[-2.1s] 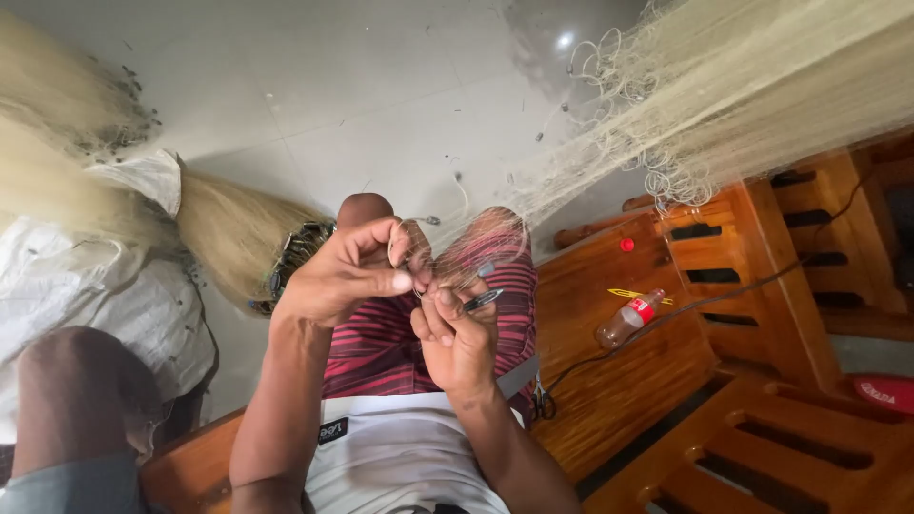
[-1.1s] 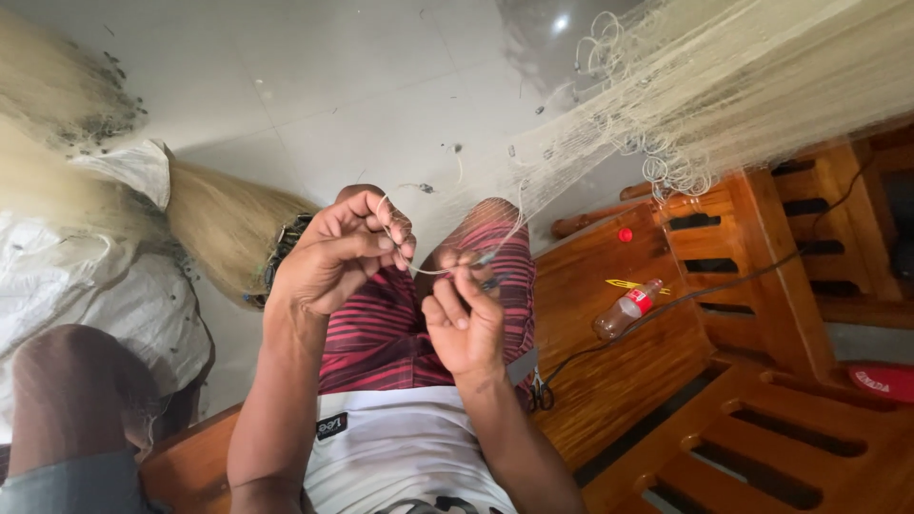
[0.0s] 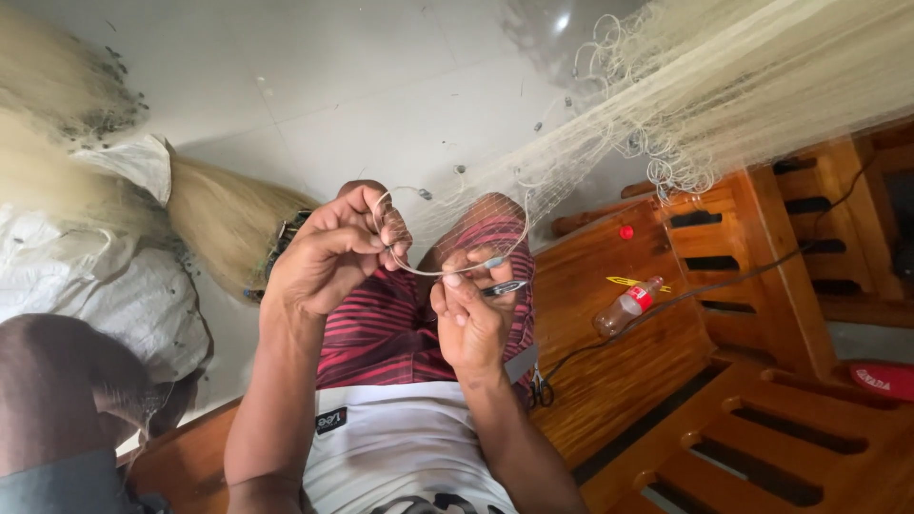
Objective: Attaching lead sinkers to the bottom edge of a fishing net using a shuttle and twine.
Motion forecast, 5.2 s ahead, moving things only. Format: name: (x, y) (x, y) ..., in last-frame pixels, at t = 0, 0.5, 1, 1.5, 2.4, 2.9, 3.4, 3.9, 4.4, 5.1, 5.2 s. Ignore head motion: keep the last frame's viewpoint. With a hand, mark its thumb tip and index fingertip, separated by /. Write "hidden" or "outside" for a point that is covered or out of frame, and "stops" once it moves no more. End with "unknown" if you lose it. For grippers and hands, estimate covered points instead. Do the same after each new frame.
pale fishing net with lead sinkers: (668, 103) (654, 85) (642, 14) (743, 47) (725, 18) outside outside (673, 6) (658, 1) (646, 8) (644, 7)
small dark knife: (501, 288) (494, 273) (547, 304) (570, 318) (559, 325) stops
black-handled scissors: (540, 384) (540, 384) (540, 384) (540, 384) (540, 384) (551, 355) (544, 358) (542, 359) (537, 356) (541, 344) (540, 343)
left hand: (379, 245)/(380, 213) (364, 218)/(347, 192) (232, 168)/(211, 148) (359, 136)/(343, 112) (373, 116)/(374, 114) (320, 90)/(323, 81) (280, 96)/(287, 92) (278, 100)/(285, 93) (282, 99)/(289, 96) (271, 97)/(277, 88) (264, 97)/(271, 90)
right hand: (451, 276)/(472, 256) (449, 270)/(456, 243) (567, 277)/(555, 278) (564, 317)/(566, 317) (544, 389)/(539, 394) (543, 387)/(547, 391) (533, 386)/(536, 395) (537, 393)/(536, 392) (535, 392)/(542, 392) (542, 380)/(545, 353) (538, 376)/(540, 352)

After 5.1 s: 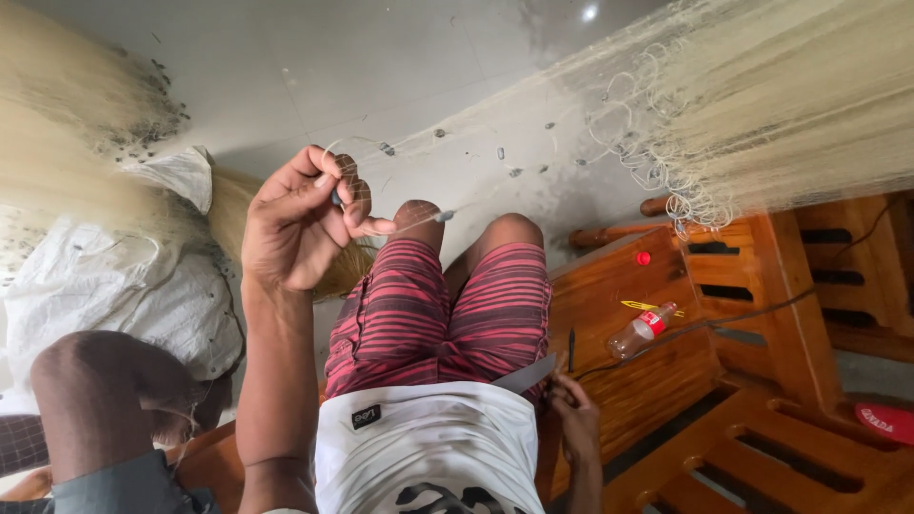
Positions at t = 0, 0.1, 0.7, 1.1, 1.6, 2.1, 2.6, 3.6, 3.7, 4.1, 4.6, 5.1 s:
pale fishing net with lead sinkers: (674, 123) (672, 122) (673, 151) (658, 153) (653, 157) (643, 155) (634, 155) (625, 156) (624, 156) (620, 158) (608, 157) (605, 161)
black-handled scissors: (556, 385) (555, 384) (490, 357) (433, 325) (425, 325) (423, 318) (420, 323) (419, 327) (419, 327) (421, 326) (423, 325) (417, 340)
left hand: (330, 180)/(336, 175) (324, 180)/(331, 176) (334, 200)/(341, 194) (330, 211)/(343, 199) (328, 223)/(337, 217) (334, 227)/(344, 214) (334, 225)/(344, 216) (338, 224)/(347, 215) (336, 223)/(345, 214) (337, 224)/(347, 215) (347, 227)/(356, 219) (352, 233)/(360, 224)
right hand: (552, 400)/(557, 375) (549, 396)/(552, 373) (515, 366)/(468, 352) (452, 370)/(418, 318) (445, 359)/(412, 319) (447, 349)/(412, 317) (442, 356)/(409, 321) (435, 359)/(415, 318) (435, 359)/(415, 318) (432, 355)/(412, 317) (434, 355)/(418, 316) (427, 371)/(411, 327)

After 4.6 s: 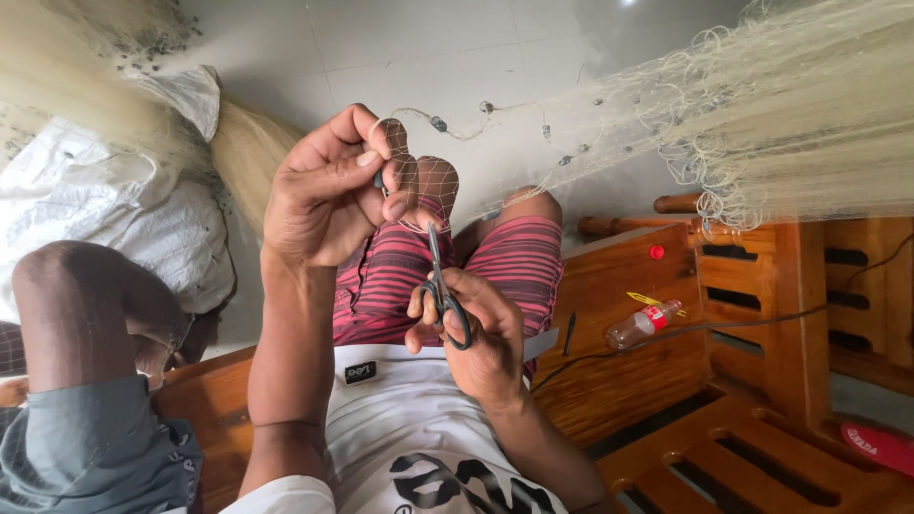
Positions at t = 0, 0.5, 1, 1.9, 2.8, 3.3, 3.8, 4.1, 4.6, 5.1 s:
pale fishing net with lead sinkers: (695, 117) (688, 123) (687, 127) (688, 126) (684, 124) (677, 125) (705, 127) (702, 130) (690, 133) (681, 141)
black-handled scissors: (440, 284) (431, 299) (439, 304) (428, 293) (427, 289) (408, 334) (480, 311) (479, 299) stops
left hand: (381, 159)/(392, 152) (385, 167)/(394, 160) (378, 169)/(388, 161) (375, 166)/(388, 159) (378, 167)/(392, 160) (381, 170)/(391, 162) (395, 183)/(400, 180) (398, 191)/(403, 189) (391, 194)/(397, 188) (391, 198)/(396, 196)
right hand: (449, 316)/(435, 274) (440, 333)/(426, 285) (451, 341)/(434, 292) (435, 328)/(416, 279) (429, 319)/(420, 275) (410, 346)/(397, 305) (487, 352)/(477, 303) (486, 339)/(479, 294) (490, 334)/(477, 290) (483, 335)/(472, 292)

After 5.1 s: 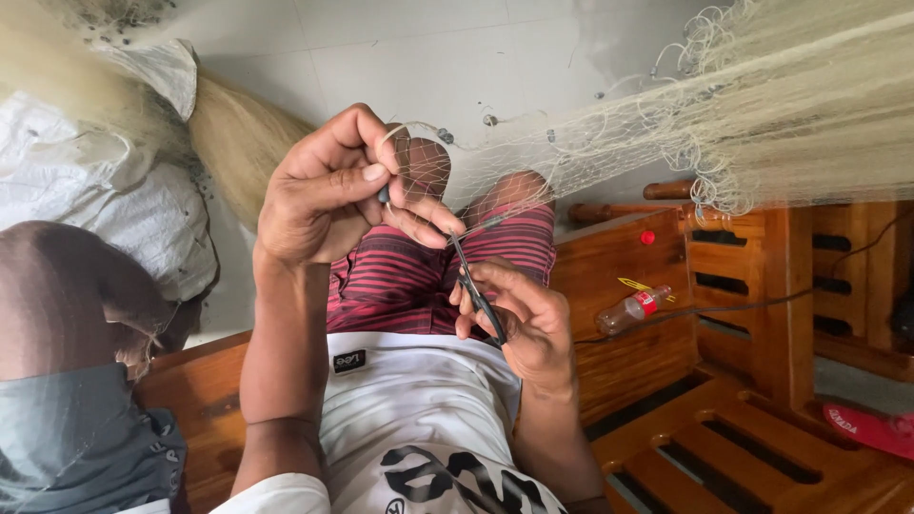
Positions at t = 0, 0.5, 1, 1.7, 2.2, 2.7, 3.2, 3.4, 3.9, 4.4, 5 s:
pale fishing net with lead sinkers: (691, 111) (683, 119) (678, 119) (678, 119) (676, 117) (673, 117) (674, 117) (675, 118) (673, 117) (671, 118) (665, 114)

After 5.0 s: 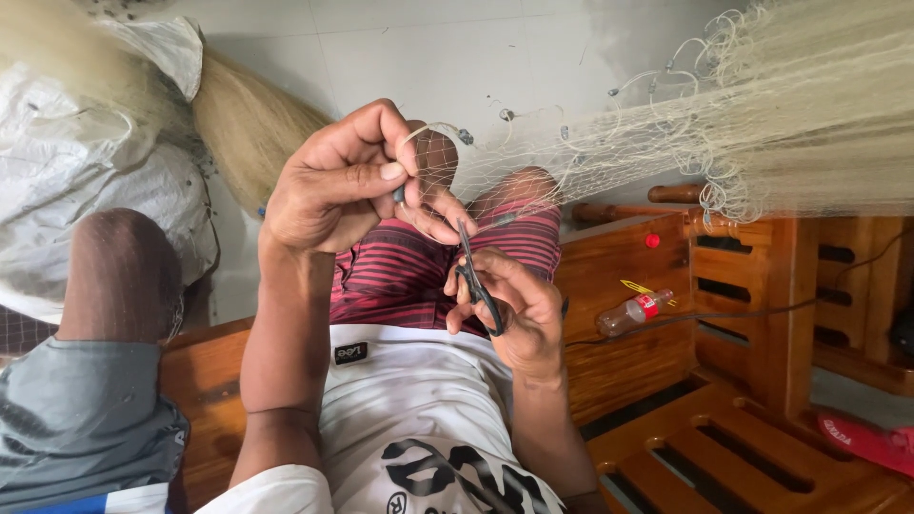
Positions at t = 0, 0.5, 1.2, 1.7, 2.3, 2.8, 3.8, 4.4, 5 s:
pale fishing net with lead sinkers: (698, 119) (696, 116) (719, 105) (719, 103) (716, 103) (715, 104) (707, 101) (720, 107) (710, 111)
black-handled scissors: (471, 274) (462, 295) (493, 279) (495, 242) (496, 211) (497, 213) (504, 217) (497, 227) (478, 226)
left hand: (400, 172)/(407, 163) (400, 166)/(408, 168) (397, 137)/(406, 142) (401, 141)/(411, 140) (406, 151)/(415, 153) (406, 154)/(415, 157) (385, 141)/(398, 159) (426, 183)/(409, 158) (420, 199)/(397, 177)
right hand: (478, 313)/(471, 261) (473, 333)/(458, 284) (503, 316)/(496, 263) (491, 261)/(515, 229) (498, 239)/(521, 207) (506, 236)/(522, 208) (505, 244)/(528, 215) (502, 249)/(520, 221) (489, 249)/(503, 219)

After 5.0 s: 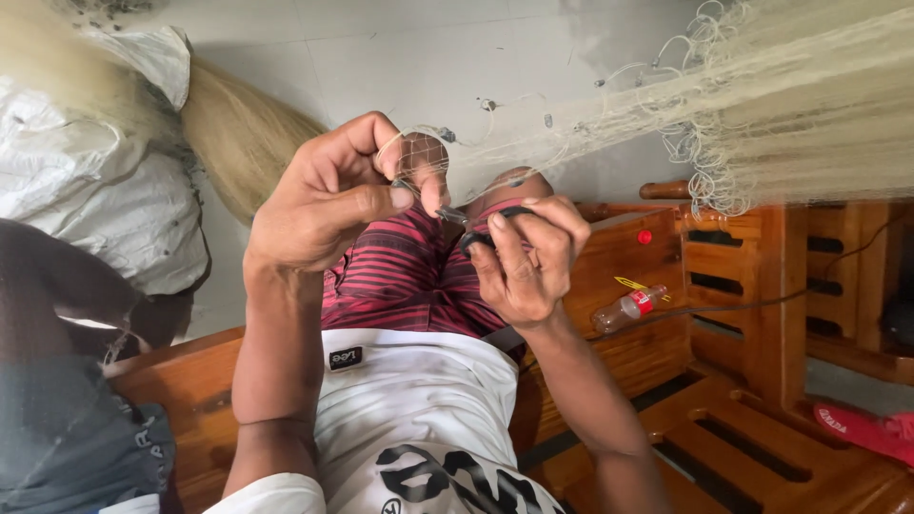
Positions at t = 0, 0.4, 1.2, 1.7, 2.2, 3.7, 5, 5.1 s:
pale fishing net with lead sinkers: (693, 104) (696, 103) (690, 106) (709, 93) (726, 86) (700, 73) (715, 101) (718, 101)
black-handled scissors: (470, 226) (468, 224) (464, 227) (490, 252) (552, 309) (553, 290) (464, 213) (465, 214)
left hand: (411, 200)/(387, 178) (412, 202)/(388, 181) (412, 205)/(381, 187) (407, 177)/(381, 166) (424, 171)/(421, 137) (431, 161)/(426, 121) (420, 192)/(419, 148) (421, 191)/(419, 148)
right hand: (482, 248)/(494, 217) (479, 249)/(494, 218) (476, 252)/(487, 221) (490, 270)/(509, 239) (560, 312)/(579, 295) (545, 299)/(566, 284) (468, 231)/(485, 218) (468, 232)/(482, 218)

